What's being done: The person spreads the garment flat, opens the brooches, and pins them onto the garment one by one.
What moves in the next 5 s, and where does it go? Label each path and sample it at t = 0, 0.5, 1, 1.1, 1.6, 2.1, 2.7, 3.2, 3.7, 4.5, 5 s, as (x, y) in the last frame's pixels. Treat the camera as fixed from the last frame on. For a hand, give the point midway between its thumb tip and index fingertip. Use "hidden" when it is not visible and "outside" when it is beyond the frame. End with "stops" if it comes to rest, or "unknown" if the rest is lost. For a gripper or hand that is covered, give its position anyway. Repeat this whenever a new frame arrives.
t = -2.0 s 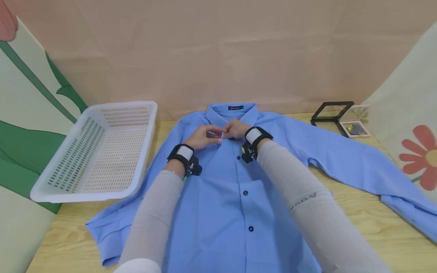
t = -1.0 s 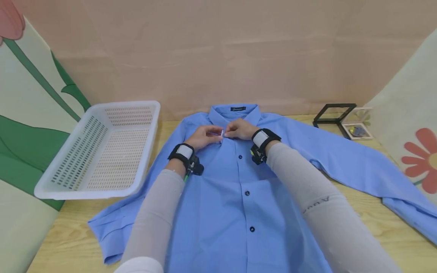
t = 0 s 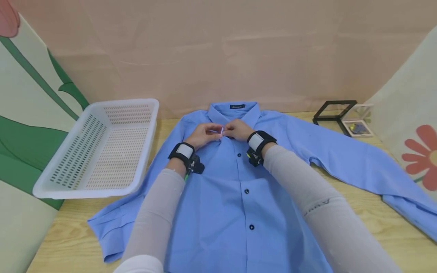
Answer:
left hand: (234, 131) (235, 133) (239, 139) (238, 139) (236, 139) (226, 139) (220, 137) (221, 138) (234, 166) (231, 191) (229, 189)
right hand: (236, 135) (239, 135) (251, 140) (252, 141) (254, 140) (269, 139) stops

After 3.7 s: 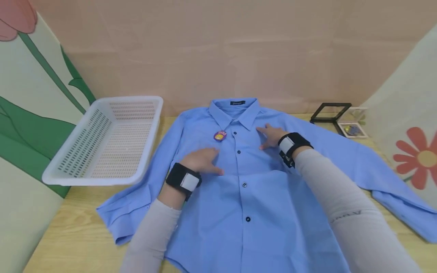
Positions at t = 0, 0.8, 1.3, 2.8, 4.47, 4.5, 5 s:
left hand: (232, 162) (228, 186) (227, 184) (226, 183) (221, 185) stops

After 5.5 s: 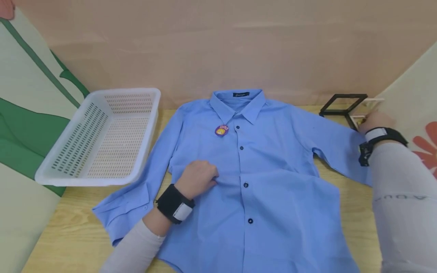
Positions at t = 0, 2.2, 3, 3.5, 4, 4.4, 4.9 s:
round blue-gray and yellow badge: hidden hidden (358, 103) (337, 103) (314, 112) (289, 127) (258, 136)
left hand: (226, 183) (224, 184) (224, 184) (228, 183) (229, 180) (230, 178) (238, 165)

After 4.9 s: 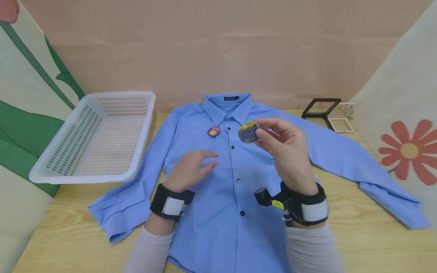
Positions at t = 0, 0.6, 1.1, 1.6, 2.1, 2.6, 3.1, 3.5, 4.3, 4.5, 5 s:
round blue-gray and yellow badge: (249, 132) (243, 137) (236, 141) (233, 142) (233, 139) (235, 139) (232, 135) (231, 135) (230, 140) (231, 142) (234, 139)
left hand: (230, 161) (232, 143) (240, 143) (237, 142) (235, 135) (243, 140) (246, 142) (242, 140) (235, 138) stops
right hand: (268, 125) (261, 131) (254, 136) (254, 139) (255, 137) (253, 136) (252, 134) (246, 139) (249, 135) stops

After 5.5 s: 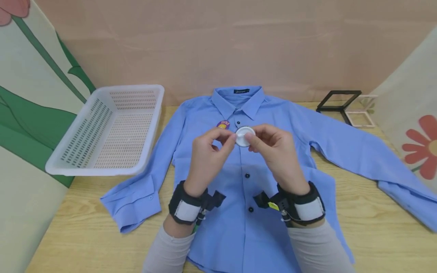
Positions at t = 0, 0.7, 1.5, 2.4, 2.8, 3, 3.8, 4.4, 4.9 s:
round blue-gray and yellow badge: (245, 136) (246, 137) (245, 137) (244, 136) (243, 137) (239, 134) (223, 129) (218, 128) (216, 128)
left hand: (247, 137) (248, 138) (248, 136) (258, 137) (258, 136) (254, 135) (235, 125) (230, 124) (230, 127)
right hand: (256, 134) (257, 135) (259, 134) (258, 133) (257, 135) (255, 136) (260, 110) (238, 101) (240, 122)

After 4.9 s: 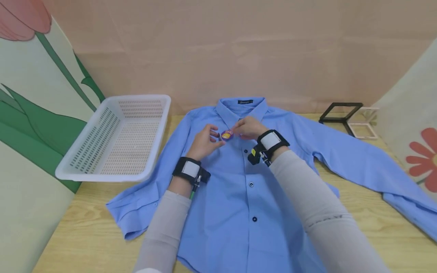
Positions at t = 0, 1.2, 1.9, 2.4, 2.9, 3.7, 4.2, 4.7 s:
right hand: (243, 131) (242, 147) (242, 142) (240, 142) (237, 142) (238, 137) (238, 138) (237, 140)

